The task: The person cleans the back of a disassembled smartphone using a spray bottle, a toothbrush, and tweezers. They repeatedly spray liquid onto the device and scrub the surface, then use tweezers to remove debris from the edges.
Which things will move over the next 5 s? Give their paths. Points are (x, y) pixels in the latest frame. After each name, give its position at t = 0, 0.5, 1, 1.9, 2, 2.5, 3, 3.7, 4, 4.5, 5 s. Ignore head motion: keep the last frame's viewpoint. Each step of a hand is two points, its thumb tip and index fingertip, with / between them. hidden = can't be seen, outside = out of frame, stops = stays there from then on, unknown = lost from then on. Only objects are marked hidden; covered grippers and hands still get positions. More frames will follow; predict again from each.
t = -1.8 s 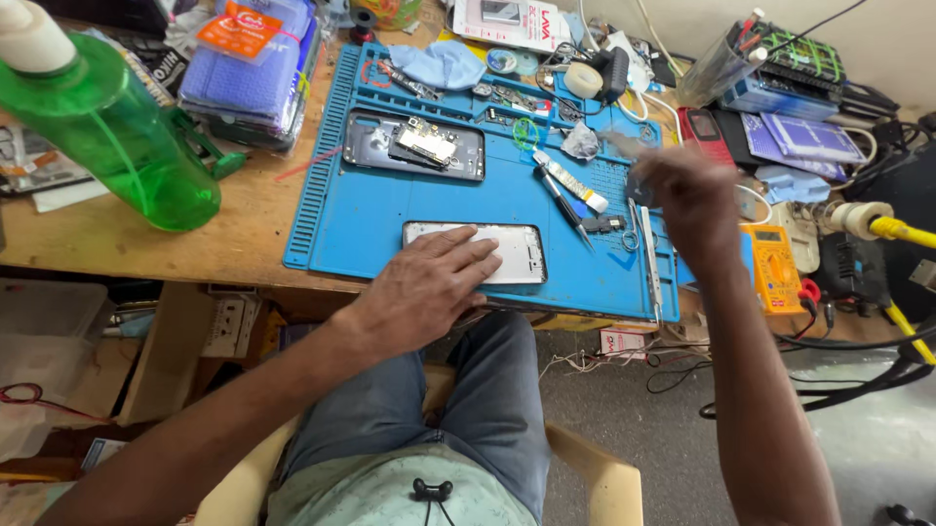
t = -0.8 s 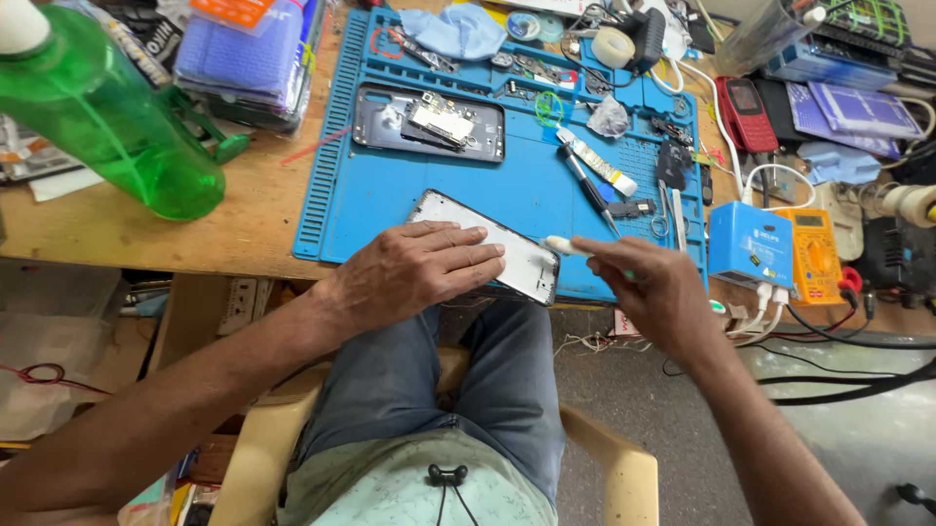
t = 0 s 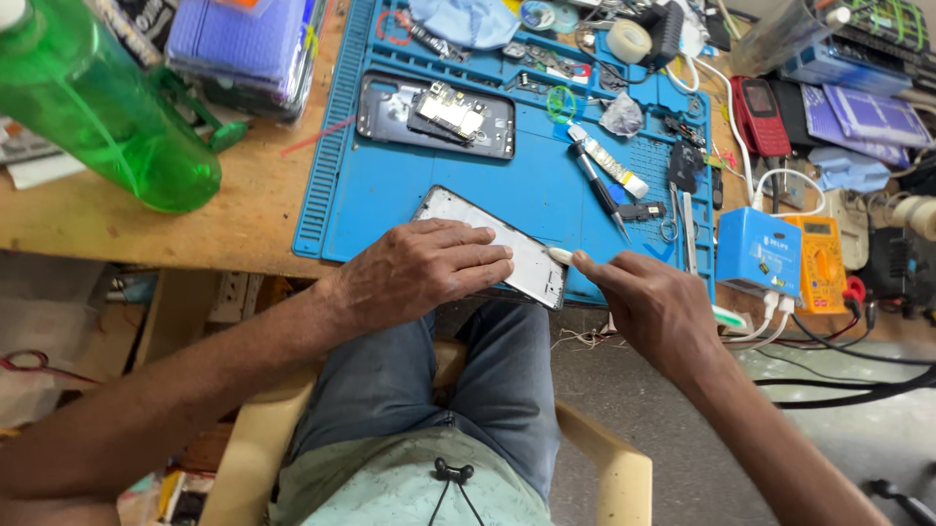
green and white toothbrush: (646, 288) (632, 267) (633, 273) (582, 234) (577, 229) (582, 237) (552, 229) (584, 242) (587, 245) (550, 232) (635, 280)
right hand: (597, 278)/(570, 257) (585, 265)/(555, 247) (598, 273)/(558, 247) (518, 230)/(485, 208) (530, 239)/(492, 210) (525, 236)/(487, 207) (524, 242)/(486, 214) (524, 244)/(487, 210) (523, 240)/(489, 209) (527, 249)/(481, 212) (584, 277)/(544, 247)

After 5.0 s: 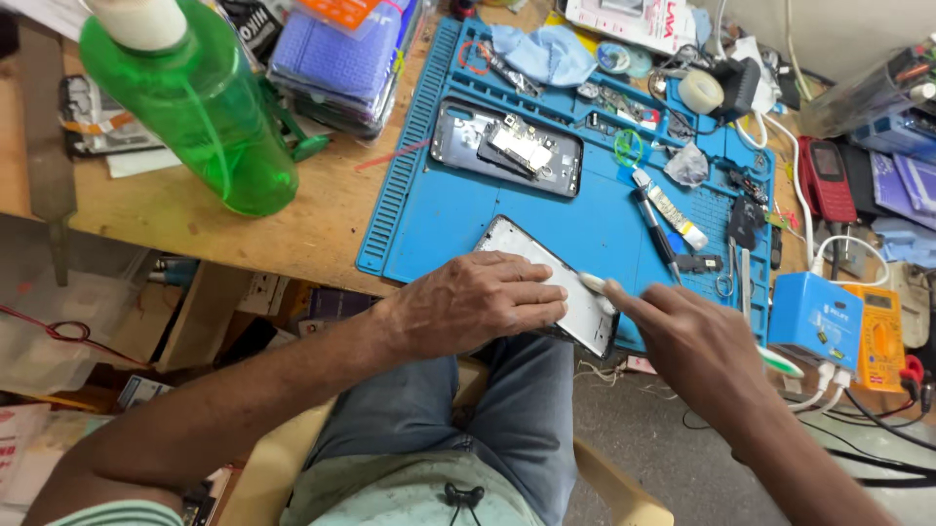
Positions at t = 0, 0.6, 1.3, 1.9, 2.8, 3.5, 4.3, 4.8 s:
green and white toothbrush: (689, 324) (691, 331) (674, 314) (637, 285) (706, 330) (734, 333) (733, 323) (622, 261)
right hand: (634, 316)/(597, 282) (638, 318)/(604, 291) (630, 306)/(595, 278) (606, 293)/(577, 266) (646, 314)/(610, 288) (679, 311)/(655, 291) (668, 313)/(650, 294) (579, 265)/(551, 241)

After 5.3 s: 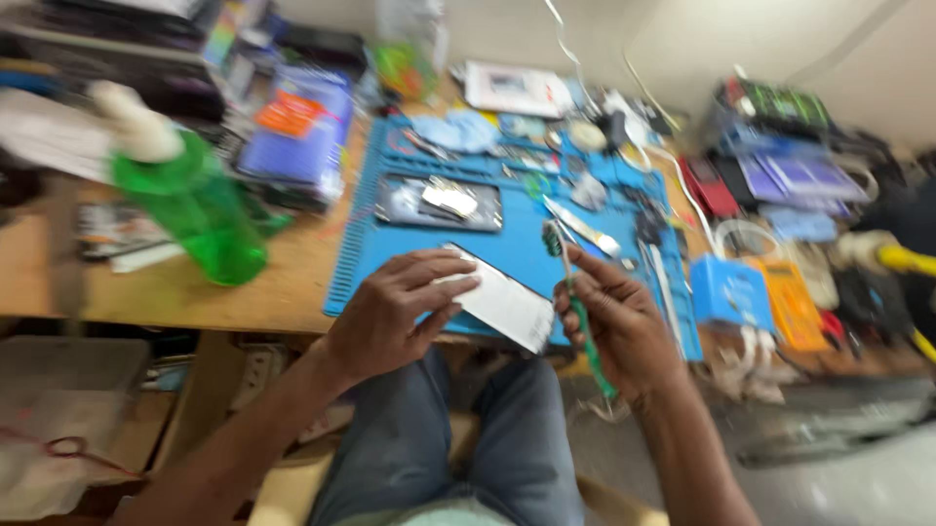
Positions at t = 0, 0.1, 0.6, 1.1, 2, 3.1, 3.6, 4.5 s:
white phone display frame with black rim: (491, 298) (491, 298) (491, 298) (491, 298) (491, 298) (496, 276) (493, 279) (486, 275)
green and white toothbrush: (576, 307) (541, 295) (304, 194) (282, 216) (614, 254) (628, 328) (621, 324) (620, 316)
left hand: (458, 306)/(473, 280) (387, 256)/(394, 221) (276, 179)/(171, 92) (269, 178)/(162, 98) (469, 335)/(476, 304) (519, 344)/(538, 319) stops
right hand: (581, 279)/(564, 248) (548, 271)/(528, 234) (268, 142)/(251, 86) (248, 165)/(227, 117) (589, 250)/(584, 212) (586, 319)/(559, 291) (580, 320)/(556, 298) (579, 315)/(549, 290)

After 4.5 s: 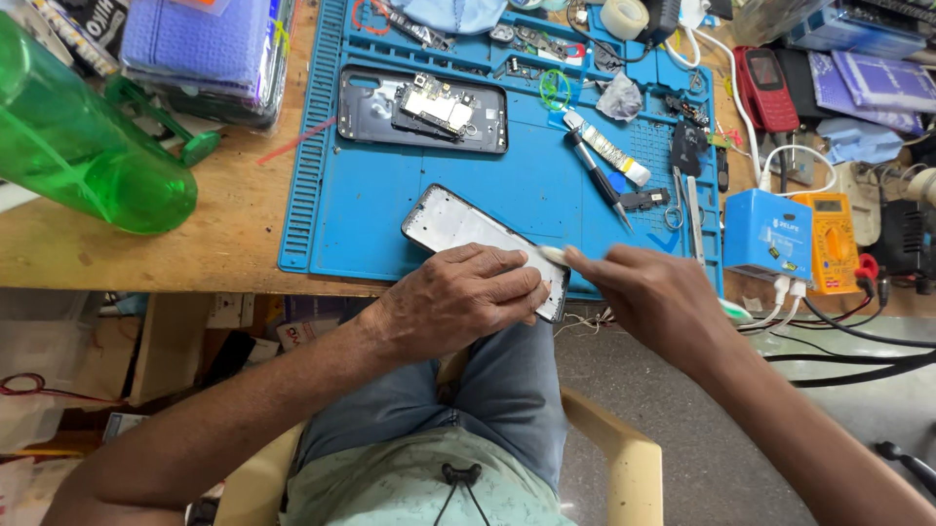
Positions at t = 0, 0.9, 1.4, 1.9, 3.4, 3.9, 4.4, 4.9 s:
white phone display frame with black rim: (486, 251) (488, 261) (482, 262) (485, 271) (483, 266) (480, 269) (492, 267) (494, 264)
green and white toothbrush: (643, 283) (566, 232) (566, 230) (563, 235) (597, 253) (620, 271) (652, 306) (666, 310)
left hand: (524, 317)/(539, 289) (526, 328)/(533, 304) (522, 329)/(534, 307) (523, 329)/(531, 307) (519, 328)/(535, 309) (514, 326)/(528, 308) (512, 328)/(548, 307) (526, 324)/(546, 295)
right hand: (593, 278)/(559, 251) (506, 229)/(473, 198) (503, 229)/(474, 203) (508, 227)/(477, 202) (525, 250)/(493, 222) (570, 270)/(531, 241) (610, 311)/(572, 271) (606, 300)/(576, 256)

